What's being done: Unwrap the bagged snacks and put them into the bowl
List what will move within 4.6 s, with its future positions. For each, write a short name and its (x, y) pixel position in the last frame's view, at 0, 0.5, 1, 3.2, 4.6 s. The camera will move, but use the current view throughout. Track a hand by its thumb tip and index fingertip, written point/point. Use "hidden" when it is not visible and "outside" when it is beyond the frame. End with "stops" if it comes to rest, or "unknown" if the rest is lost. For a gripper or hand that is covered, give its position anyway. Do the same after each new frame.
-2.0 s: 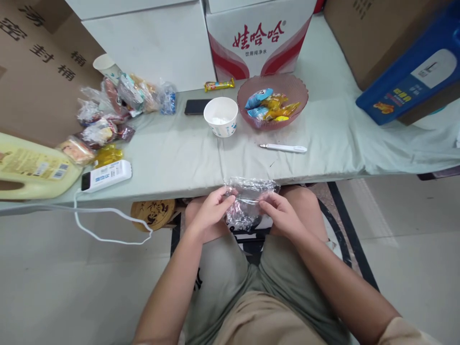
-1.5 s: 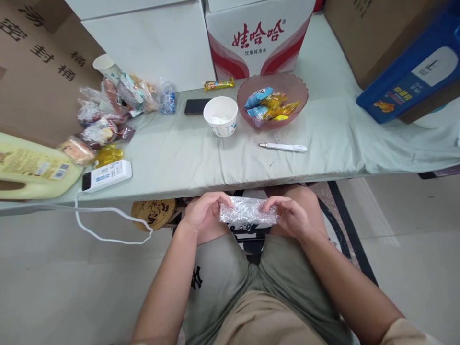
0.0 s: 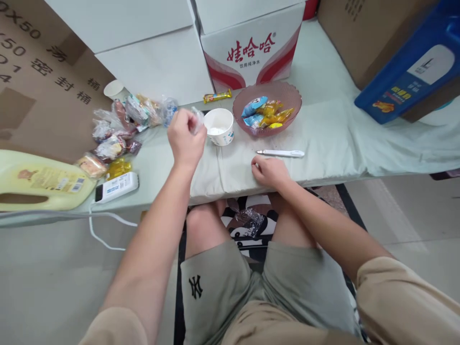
clear plastic wrap: (196, 120) hidden hidden (216, 130) (216, 130)
blue cookie packet: (170, 112) (170, 112) (170, 112) hidden (202, 159)
clear plastic wrap: (169, 105) (169, 105) (169, 105) hidden (193, 153)
left hand: (200, 128)/(200, 127) (226, 133)/(225, 132) unknown

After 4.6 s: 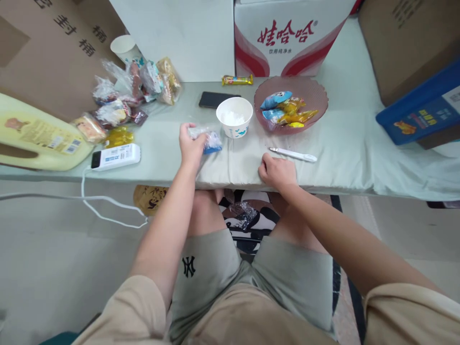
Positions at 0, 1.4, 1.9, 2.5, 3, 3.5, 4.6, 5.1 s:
blue cookie packet: (211, 144) (236, 166) (236, 166) (236, 169) (236, 167) (234, 167) (238, 152) (237, 156)
clear plastic wrap: (204, 136) (232, 157) (232, 157) (232, 159) (231, 159) (231, 158) (236, 142) (232, 143)
white utility knife: (293, 154) (293, 154) (293, 154) (293, 154) (293, 154) (293, 154) (274, 141) (254, 139)
left hand: (204, 138)/(198, 127) (228, 158)/(226, 151) (227, 157)/(225, 151) (227, 158)/(226, 152) (226, 158)/(225, 153) (225, 158)/(224, 153) (233, 145)/(224, 140) (231, 142)/(227, 140)

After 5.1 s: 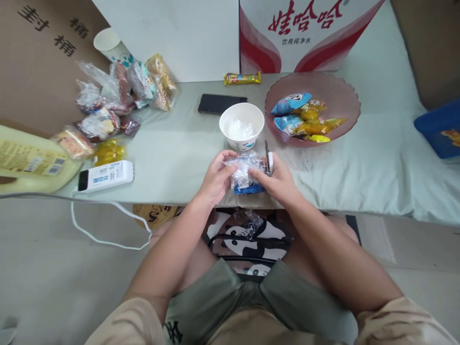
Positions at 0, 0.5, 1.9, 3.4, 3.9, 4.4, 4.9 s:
blue cookie packet: (248, 179) (240, 164) (244, 166) (242, 176) (252, 174) (271, 165) (328, 104)
clear plastic wrap: (244, 170) (245, 161) (249, 164) (236, 201) (230, 206) (234, 191) (242, 186)
white utility knife: (270, 160) (280, 160) (286, 167) (294, 170) stops
left hand: (241, 164)/(234, 158) (239, 164)/(226, 162) (245, 178)/(237, 156) (223, 179)/(220, 180) (228, 160)/(224, 168) (212, 150)/(212, 155) (215, 153)/(212, 158)
right hand: (248, 171)/(260, 168) (279, 164)/(268, 161) (275, 177)/(268, 158) (259, 205)/(254, 207) (248, 198)/(248, 167) (272, 172)/(275, 161) (320, 135)/(354, 99)

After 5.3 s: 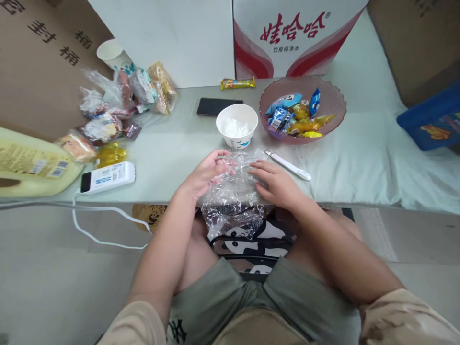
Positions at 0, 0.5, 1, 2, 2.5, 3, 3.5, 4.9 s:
clear plastic wrap: (234, 192) (231, 191) (239, 188) (242, 182) (238, 183) (238, 166) (240, 179) (245, 162)
left hand: (233, 164)/(230, 156) (197, 147)/(196, 150) (220, 184)/(229, 165) (211, 179)/(214, 173) (200, 162)/(202, 168) (194, 150)/(195, 155) (200, 155)/(202, 161) (233, 166)/(234, 159)
right hand: (256, 184)/(244, 175) (261, 200)/(246, 172) (261, 178)/(259, 162) (277, 171)/(275, 171) (278, 165)/(279, 161) (277, 166)/(289, 161) (285, 165)/(289, 153) (256, 170)/(250, 152)

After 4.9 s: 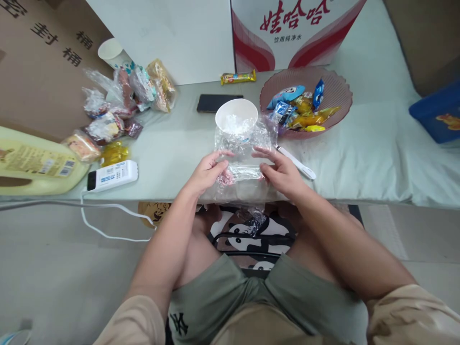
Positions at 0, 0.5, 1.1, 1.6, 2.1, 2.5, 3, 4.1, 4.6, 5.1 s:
clear plastic wrap: (244, 158) (243, 180) (239, 171) (244, 166) (244, 178) (247, 158) (248, 155) (262, 100) (267, 104) (267, 109)
left hand: (232, 163)/(234, 156) (218, 152)/(228, 164) (220, 175)/(216, 145) (235, 163)/(234, 161) (217, 159)/(222, 169) (223, 159)/(214, 146) (249, 168)/(248, 155) (231, 153)/(233, 158) (234, 155)/(233, 160) (229, 155)/(228, 161)
right hand: (256, 166)/(250, 149) (271, 162)/(260, 168) (252, 174)/(256, 142) (255, 160)/(256, 155) (271, 155)/(264, 168) (262, 161)/(268, 156) (251, 167)/(248, 169) (277, 113)/(272, 111) (274, 116)/(265, 109) (276, 111)/(270, 108)

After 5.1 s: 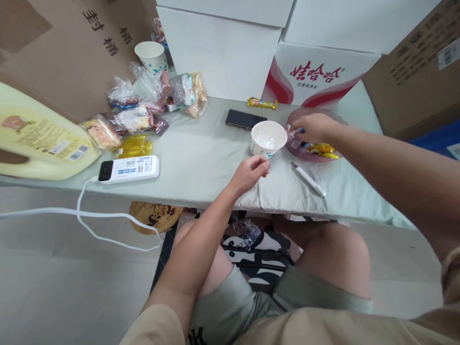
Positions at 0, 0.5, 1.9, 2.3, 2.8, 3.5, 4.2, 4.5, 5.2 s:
white utility knife: (309, 180) (309, 180) (309, 180) (305, 177) (287, 178) (327, 179) (336, 187) stops
plastic-wrapped green and brown snack: (183, 90) (183, 90) (282, 183) (280, 183) (278, 182) (279, 182) (286, 181) (290, 180) (281, 174)
left hand: (270, 163)/(268, 169) (269, 160)/(266, 167) (263, 168)/(259, 177) (271, 187)/(276, 173) (272, 196)/(274, 160) (274, 189)/(273, 169) (285, 189)/(286, 180) (285, 178)/(280, 178) (253, 159)/(248, 160)
right hand: (298, 135)/(291, 132) (294, 115)/(290, 114) (299, 185)/(295, 184) (310, 186)/(311, 177) (306, 184)/(295, 182) (336, 185)/(330, 179) (311, 176)/(310, 174) (317, 183)/(317, 181) (319, 183)/(311, 179)

